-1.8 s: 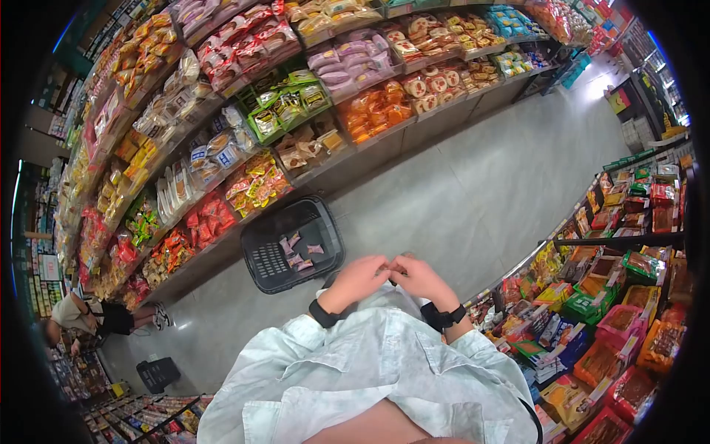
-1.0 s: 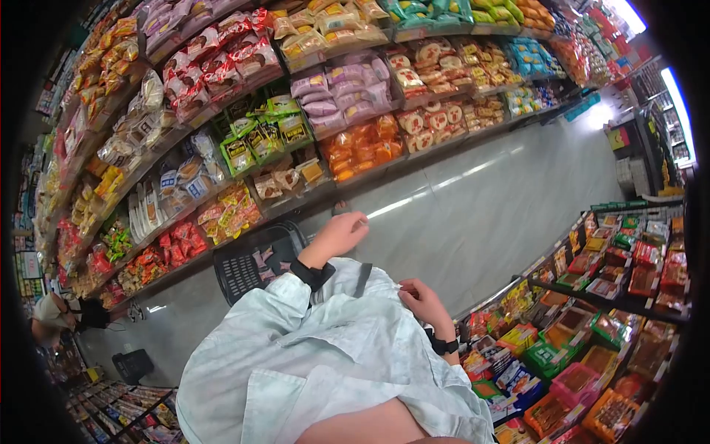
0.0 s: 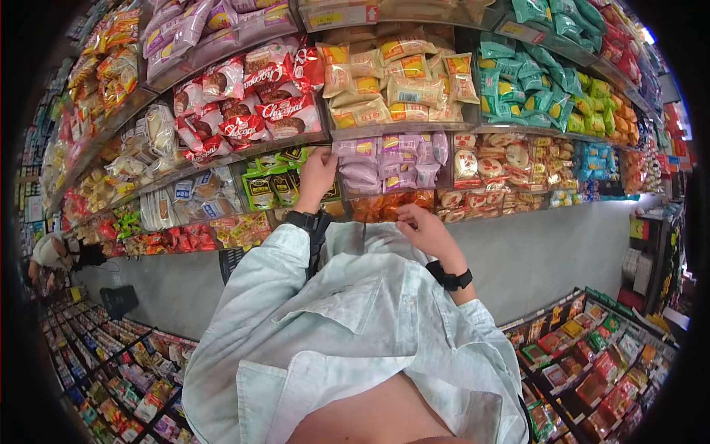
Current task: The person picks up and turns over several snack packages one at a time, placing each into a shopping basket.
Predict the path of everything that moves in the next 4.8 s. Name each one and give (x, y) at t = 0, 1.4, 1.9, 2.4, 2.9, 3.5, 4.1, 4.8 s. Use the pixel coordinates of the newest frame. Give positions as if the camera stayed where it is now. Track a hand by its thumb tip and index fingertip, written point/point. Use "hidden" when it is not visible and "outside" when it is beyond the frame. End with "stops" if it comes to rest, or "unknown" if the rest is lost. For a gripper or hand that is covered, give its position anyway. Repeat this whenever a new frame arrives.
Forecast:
pink-purple snack packet: hidden (397, 311) (389, 372) (334, 389) (226, 347) (205, 326) hidden hidden
left hand: (335, 155)/(328, 152) (378, 308)/(387, 297) (373, 373)/(374, 365) (321, 387)/(326, 387) (220, 354)/(216, 339) (232, 362)/(230, 353) (298, 355)/(299, 345) (388, 344)/(391, 339)
right hand: (399, 224)/(400, 212) (412, 318)/(415, 307) (399, 366)/(397, 361) (343, 370)/(344, 380) (237, 371)/(237, 354) (233, 369)/(234, 360) (337, 371)/(339, 361) (417, 356)/(419, 348)

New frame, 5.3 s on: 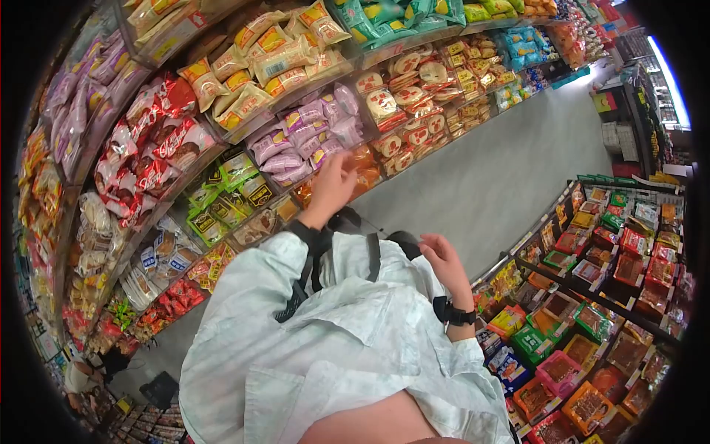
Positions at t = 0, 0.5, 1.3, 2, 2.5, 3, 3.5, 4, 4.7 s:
pink-purple snack packet: hidden (350, 132) (403, 134) (444, 263) (388, 356) (318, 343) (276, 294) (227, 341) hidden
left hand: (354, 174)/(349, 155) (348, 146)/(338, 128) (402, 144)/(390, 151) (451, 283)/(435, 269) (407, 354)/(380, 360) (344, 337)/(319, 344) (295, 298)/(284, 301) (263, 336)/(253, 331) (282, 323)/(273, 312)
right hand: (423, 248)/(422, 240) (421, 188)/(416, 181) (420, 145)/(400, 125) (443, 257)/(445, 250) (406, 352)/(372, 353) (327, 344)/(297, 339) (274, 292)/(265, 279) (241, 339)/(224, 327) (303, 332)/(300, 321)

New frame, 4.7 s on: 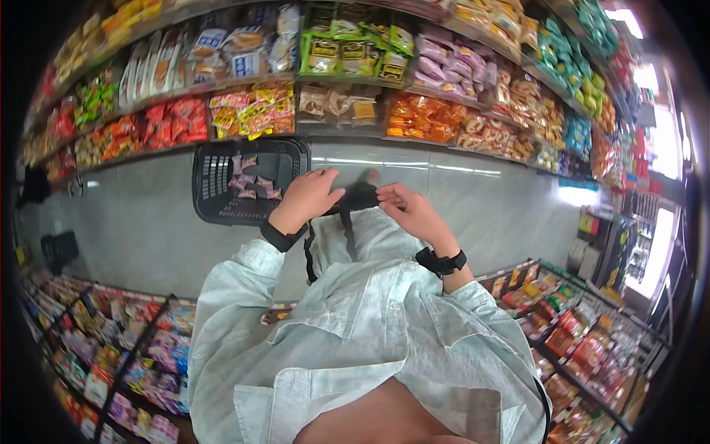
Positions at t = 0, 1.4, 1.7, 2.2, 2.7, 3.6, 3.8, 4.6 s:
pink-purple snack packet: hidden (442, 68) (440, 68) (471, 77) (511, 149) (493, 250) (465, 261) (305, 301)
left hand: (339, 192)/(333, 176) (435, 94)/(427, 78) (431, 79)/(438, 61) (474, 87)/(464, 71) (513, 157)/(506, 137) (492, 266)/(490, 241) (461, 267)/(458, 252) (286, 309)/(281, 297)
right hand: (383, 206)/(380, 193) (498, 197)/(495, 188) (493, 178)/(490, 172) (491, 162)/(489, 154) (508, 172)/(511, 158) (499, 244)/(505, 234) (473, 265)/(475, 253) (306, 312)/(315, 307)

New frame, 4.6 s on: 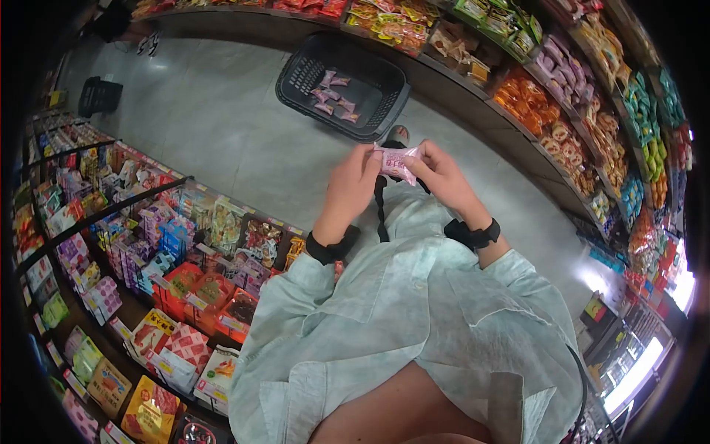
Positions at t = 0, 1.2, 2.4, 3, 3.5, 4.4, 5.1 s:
pink-purple snack packet: (397, 162) (359, 61) hidden hidden hidden hidden hidden
pink-purple snack packet: hidden hidden hidden (570, 69) (587, 82) (568, 181) (476, 168)
left hand: (377, 156)/(371, 148) (413, 168)/(414, 154) (564, 123)/(561, 117) (573, 70)/(571, 55) (585, 83)/(578, 81) (569, 187)/(569, 170) (485, 186)/(475, 176)
right hand: (406, 160)/(413, 165) (424, 169)/(421, 161) (569, 174)/(566, 172) (585, 161)/(586, 156) (588, 141)/(587, 138) (561, 186)/(572, 179) (459, 183)/(459, 150)

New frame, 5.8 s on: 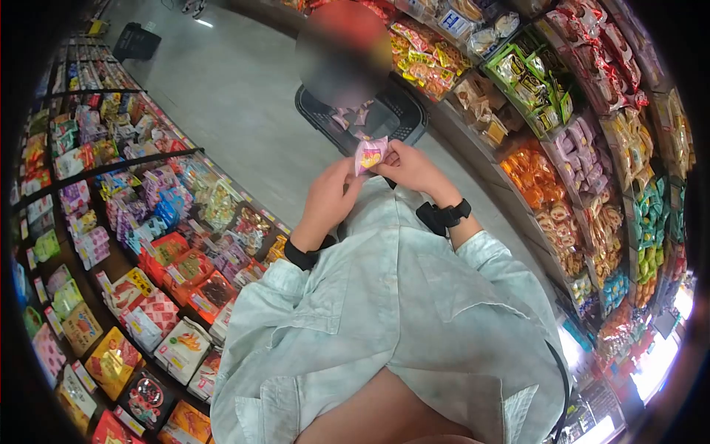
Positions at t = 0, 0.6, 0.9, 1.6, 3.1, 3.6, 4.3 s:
round rice cracker packet with red trim: hidden hidden hidden hidden hidden (605, 239) (592, 231)
left hand: (360, 178)/(357, 162) (368, 135)/(371, 123) (352, 161)/(359, 151) (409, 220)/(414, 210) (575, 242)/(573, 237) (595, 235)/(600, 222) (595, 240)/(600, 224)
right hand: (374, 169)/(382, 157) (405, 146)/(411, 141) (392, 190)/(398, 190) (423, 264)/(425, 261) (566, 273)/(564, 272) (603, 248)/(606, 239) (601, 243)/(604, 233)

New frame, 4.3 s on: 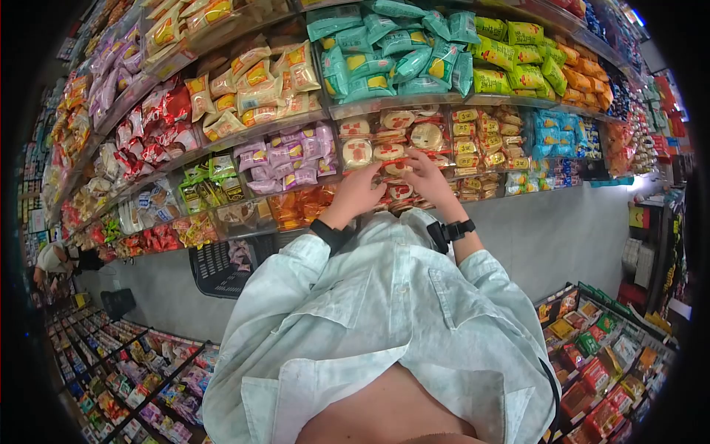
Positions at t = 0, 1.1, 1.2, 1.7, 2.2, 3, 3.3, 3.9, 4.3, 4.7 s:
round rice cracker packet with red trim: (396, 168) (414, 206) (403, 233) (351, 296) (298, 304) (217, 288) (217, 288) hidden hidden hidden
left hand: (384, 187)/(378, 161) (374, 297)/(382, 269) (362, 309)/(362, 277) (326, 342)/(321, 332) (256, 358)/(256, 356) (225, 347)/(222, 338) (241, 344)/(240, 335) (298, 310)/(297, 299) (337, 260)/(338, 249) (356, 174)/(355, 180)
right hand: (404, 172)/(406, 152) (419, 248)/(424, 248) (411, 276)/(426, 276) (351, 331)/(351, 323) (272, 347)/(270, 333) (233, 358)/(231, 351) (241, 353)/(238, 345) (316, 317)/(313, 306) (361, 296)/(361, 284) (387, 257)/(388, 247)

